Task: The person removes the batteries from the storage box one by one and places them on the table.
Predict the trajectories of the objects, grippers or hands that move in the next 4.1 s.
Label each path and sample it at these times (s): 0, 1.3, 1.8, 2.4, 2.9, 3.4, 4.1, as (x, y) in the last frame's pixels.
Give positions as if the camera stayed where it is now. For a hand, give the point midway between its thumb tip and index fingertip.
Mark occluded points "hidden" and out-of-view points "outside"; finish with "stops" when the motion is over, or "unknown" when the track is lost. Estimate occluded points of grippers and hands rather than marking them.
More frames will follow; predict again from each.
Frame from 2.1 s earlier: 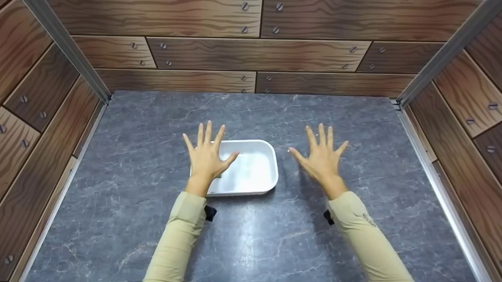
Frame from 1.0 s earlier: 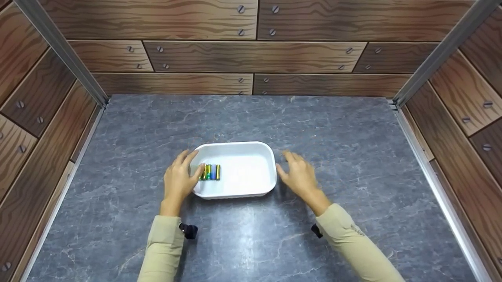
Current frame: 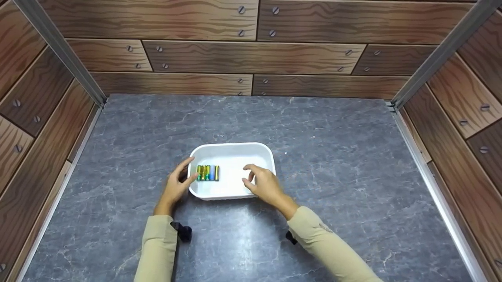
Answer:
white plastic storage box: (231, 171) (231, 171) (231, 171) (231, 171) (229, 172) (238, 171) (248, 166)
gold and black battery: (217, 173) (217, 173) (215, 174) (219, 174) (233, 171) (252, 170) (270, 173)
blue battery: (212, 173) (212, 173) (212, 173) (212, 173) (212, 173) (220, 173) (230, 167)
green and yellow battery: (207, 173) (207, 173) (207, 173) (207, 173) (207, 173) (215, 173) (226, 167)
green and yellow battery: (203, 173) (203, 173) (203, 173) (203, 173) (203, 173) (210, 173) (221, 167)
left hand: (205, 169) (201, 170) (201, 171) (204, 169) (205, 169) (214, 168) (223, 162)
right hand: (251, 177) (226, 179) (224, 177) (228, 179) (240, 175) (258, 175) (275, 178)

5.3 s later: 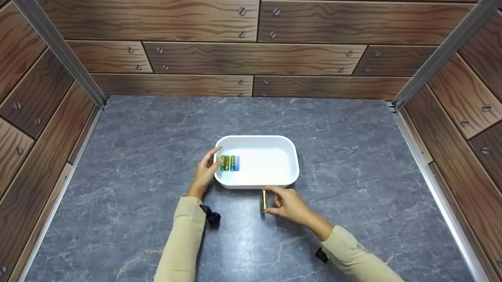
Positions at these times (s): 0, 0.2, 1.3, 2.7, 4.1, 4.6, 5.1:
white plastic storage box: (256, 161) (257, 162) (258, 161) (264, 161) (270, 160) stops
blue battery: (237, 163) (237, 163) (237, 161) (243, 162) (250, 161) stops
green and yellow battery: (233, 163) (233, 163) (233, 161) (239, 162) (245, 161) stops
green and yellow battery: (227, 163) (227, 163) (229, 161) (234, 162) (240, 161) stops
left hand: (230, 157) (230, 157) (231, 159) (237, 160) (243, 160) stops
right hand: (270, 202) (269, 206) (263, 203) (261, 189) (262, 167) (261, 163) (256, 164)

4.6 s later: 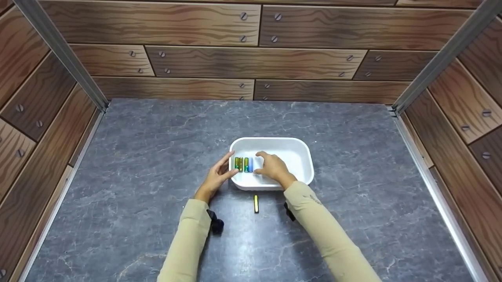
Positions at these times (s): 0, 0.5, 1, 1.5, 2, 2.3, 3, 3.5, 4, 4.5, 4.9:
blue battery: (251, 164) (251, 165) (252, 164) (255, 166) (258, 166) (260, 168) (265, 174) (265, 183) (266, 192) (266, 200) (266, 203)
right hand: (262, 167) (257, 168) (259, 169) (262, 170) (264, 171) (266, 172) (270, 178) (270, 188) (271, 195) (272, 202) (272, 206)

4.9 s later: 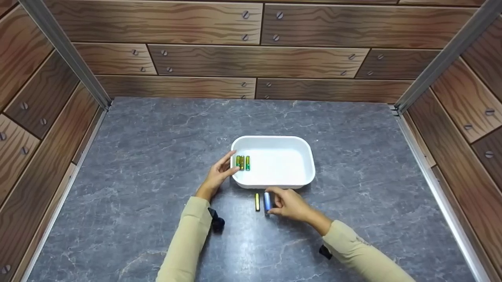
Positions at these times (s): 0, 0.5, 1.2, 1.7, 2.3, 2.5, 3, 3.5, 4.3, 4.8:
right hand: (273, 205) (272, 204) (271, 204) (270, 202) (266, 195) (265, 192) (261, 180) (259, 173) (256, 165) (255, 166)

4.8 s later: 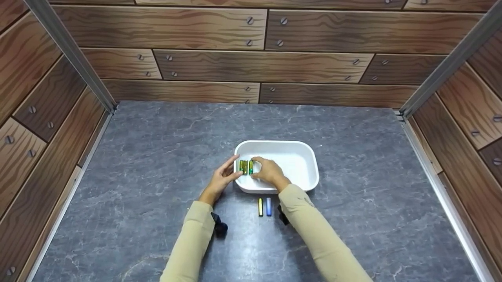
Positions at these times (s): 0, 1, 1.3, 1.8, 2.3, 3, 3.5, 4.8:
green and yellow battery: (251, 168) (254, 166) (257, 169) (263, 179) (268, 190) (275, 204) (278, 208) (278, 208)
right hand: (259, 171) (262, 171) (264, 174) (270, 182) (275, 193) (281, 205) (285, 210) (281, 205)

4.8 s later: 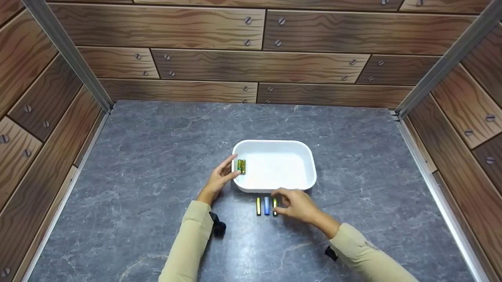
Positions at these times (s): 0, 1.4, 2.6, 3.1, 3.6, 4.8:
right hand: (278, 204) (258, 175) (251, 169) (251, 172) (252, 171) (257, 173)

